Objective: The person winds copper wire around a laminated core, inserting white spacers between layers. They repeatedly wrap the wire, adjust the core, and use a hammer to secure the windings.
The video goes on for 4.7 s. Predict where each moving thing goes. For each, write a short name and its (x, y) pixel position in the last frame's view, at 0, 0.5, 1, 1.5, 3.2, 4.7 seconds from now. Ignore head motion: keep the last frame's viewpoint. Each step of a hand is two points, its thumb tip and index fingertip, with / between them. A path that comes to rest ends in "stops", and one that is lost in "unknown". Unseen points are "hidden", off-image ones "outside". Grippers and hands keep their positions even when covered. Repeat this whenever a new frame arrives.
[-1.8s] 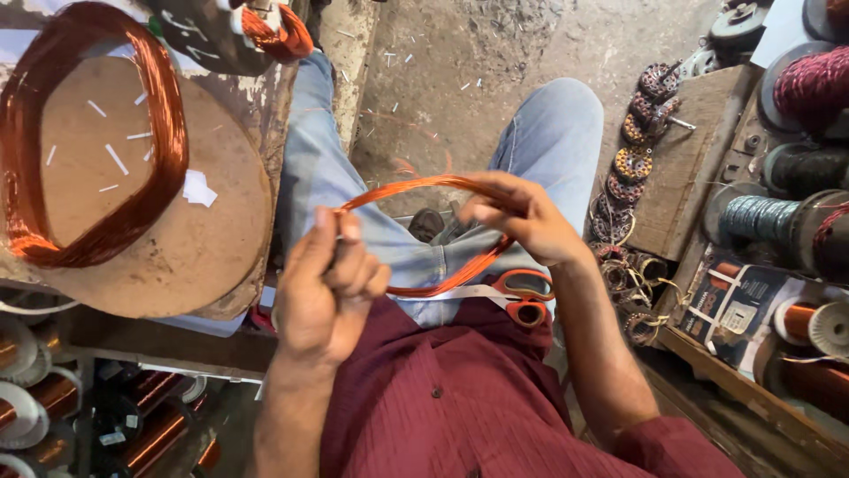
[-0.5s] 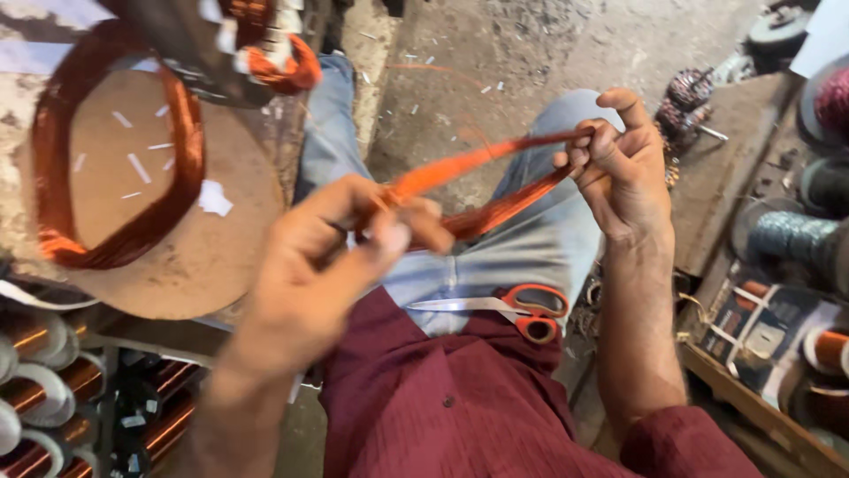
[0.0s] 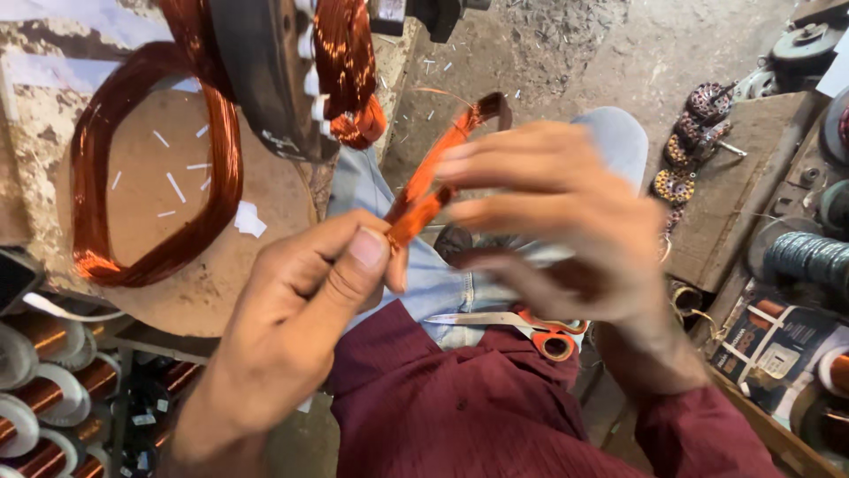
thin copper wire coil: (444, 166) (450, 188) (508, 144) (455, 59) hidden (526, 60)
left hand: (359, 247)/(384, 293) (259, 229)/(317, 296) (367, 216)/(411, 248) (301, 205)/(293, 173) (297, 100)/(277, 70) (285, 66)/(264, 56)
right hand: (495, 248)/(506, 207) (582, 149)/(611, 127) (429, 247)/(461, 209) (436, 128)/(480, 102) unknown

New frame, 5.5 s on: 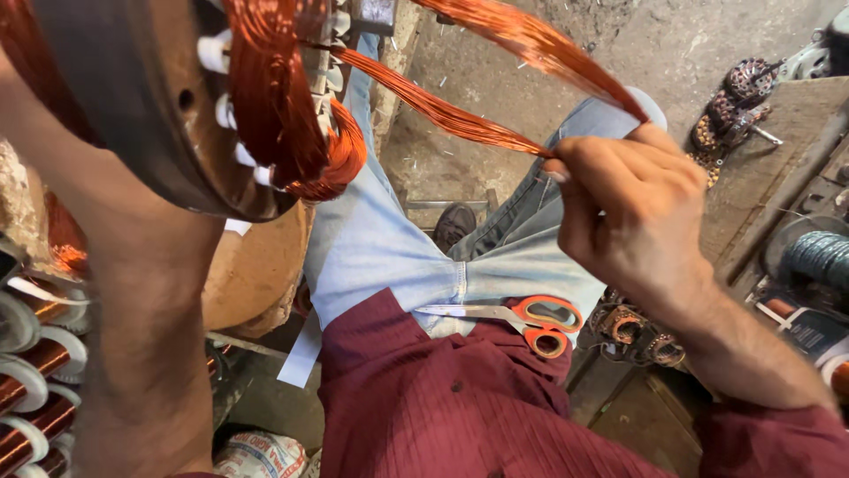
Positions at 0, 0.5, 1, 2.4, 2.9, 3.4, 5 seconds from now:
thin copper wire coil: (497, 80) (430, 98) (427, 128) stops
small white paper spacer: hidden hidden hidden (309, 321) (294, 329) (368, 279) hidden
small white paper spacer: hidden hidden hidden (93, 342) (93, 342) (166, 290) hidden
left hand: (191, 62)/(171, 64) (171, 46)/(157, 56) unknown
right hand: (554, 167)/(565, 173) (501, 177)/(505, 176) (336, 291)/(335, 261) (339, 307)/(322, 304) (312, 323)/(305, 322) (381, 274)/(375, 273) (471, 13)/(484, 10)

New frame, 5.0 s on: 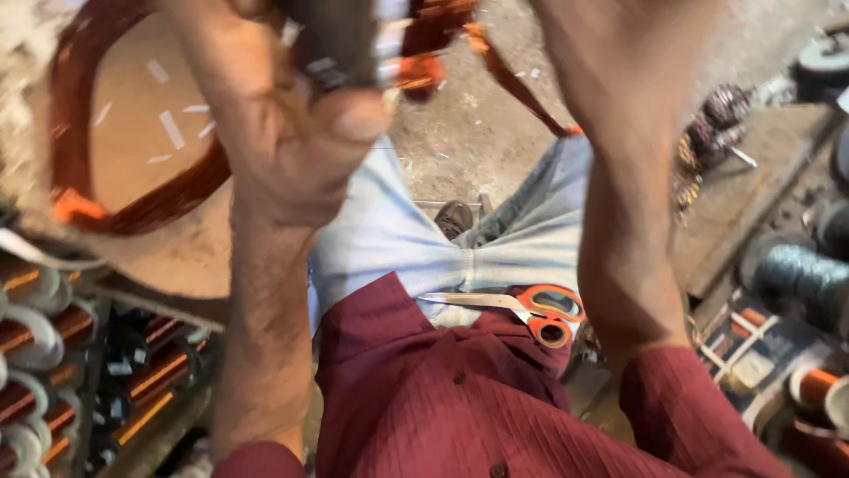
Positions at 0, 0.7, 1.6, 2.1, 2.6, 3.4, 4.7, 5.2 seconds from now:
thin copper wire coil: (517, 80) (517, 80) (517, 80) (517, 80) (517, 80) (517, 80) (478, 134) (459, 147)
small white paper spacer: hidden hidden (429, 222) (436, 193) hidden hidden hidden hidden
left hand: (366, 137)/outside (251, 155)/(229, 107) (404, 212)/(415, 200) (403, 204)/(393, 183) (413, 177)/(253, 28) (446, 139)/(379, 59) (465, 211)/(498, 224) (424, 213)/(445, 243)
right hand: outside (331, 216)/(308, 191) (444, 219)/(443, 209) (463, 187)/(462, 166) (488, 22)/(508, 8) (549, 113)/(579, 48) (522, 244)/(523, 212) (661, 88)/(653, 89)

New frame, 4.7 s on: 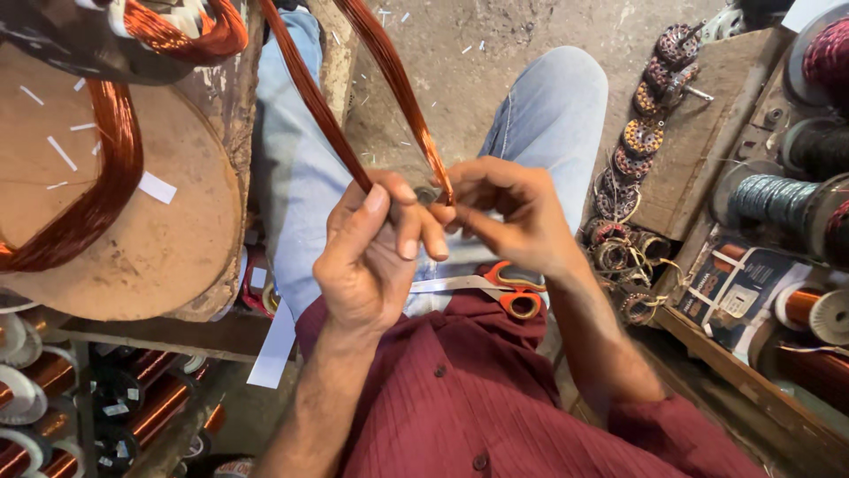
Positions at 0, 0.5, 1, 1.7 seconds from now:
thin copper wire coil: (371, 106) (343, 123) (347, 130) (347, 129)
left hand: (368, 189)/(405, 195) (322, 200)/(353, 226) (329, 197)/(354, 217) (333, 200)/(357, 217)
right hand: (450, 212)/(444, 179) (533, 17)/(522, 19) (475, 214)/(452, 187) (426, 114)/(422, 102)

